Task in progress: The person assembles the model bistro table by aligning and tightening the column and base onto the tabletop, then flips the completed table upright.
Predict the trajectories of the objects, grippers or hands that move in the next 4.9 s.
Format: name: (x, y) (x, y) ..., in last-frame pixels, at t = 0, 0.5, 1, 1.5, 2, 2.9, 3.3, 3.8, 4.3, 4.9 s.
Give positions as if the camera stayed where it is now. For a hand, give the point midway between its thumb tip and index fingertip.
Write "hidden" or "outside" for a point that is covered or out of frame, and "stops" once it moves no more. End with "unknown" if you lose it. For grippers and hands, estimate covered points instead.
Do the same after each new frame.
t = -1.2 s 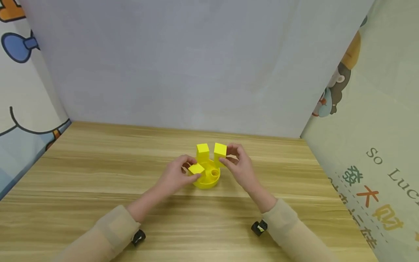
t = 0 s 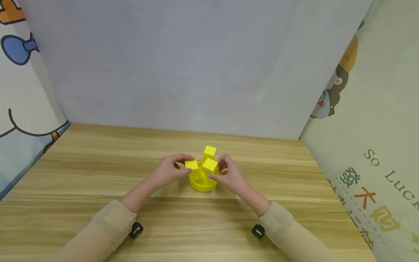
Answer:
yellow square table leg: (209, 170) (209, 171) (210, 171) (216, 169) (216, 169) (218, 172) (217, 174) (217, 174) (215, 175) (213, 176)
right hand: (210, 168) (206, 162) (207, 163) (211, 162) (213, 158) (216, 167) (215, 169) (217, 169) (213, 172) (210, 171)

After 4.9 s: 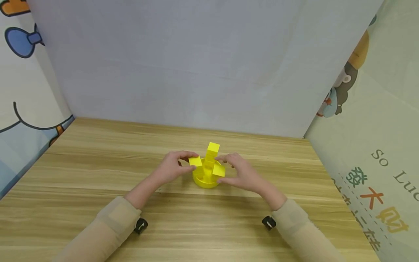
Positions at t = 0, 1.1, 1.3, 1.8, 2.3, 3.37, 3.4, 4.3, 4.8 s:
right hand: (214, 169) (212, 165) (212, 163) (212, 161) (213, 162) (218, 159) (218, 160) (220, 167) (218, 164)

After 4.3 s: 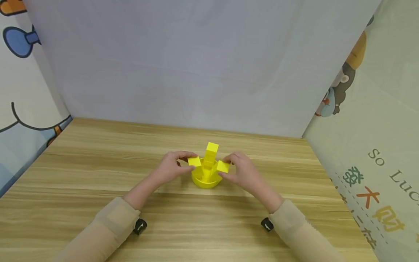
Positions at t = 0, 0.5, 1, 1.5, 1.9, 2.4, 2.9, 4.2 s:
yellow round tabletop with two attached legs: (206, 174) (205, 174) (205, 174) (206, 174) (207, 172) (212, 164) (212, 167) (210, 168)
yellow square table leg: (220, 170) (218, 172) (218, 172) (218, 172) (223, 169) (228, 153) (227, 155) hidden
left hand: (195, 160) (195, 160) (195, 160) (195, 162) (199, 158) (205, 142) (203, 143) (199, 167)
right hand: (218, 166) (217, 164) (218, 168) (218, 168) (226, 167) (223, 169) (220, 169) (221, 157)

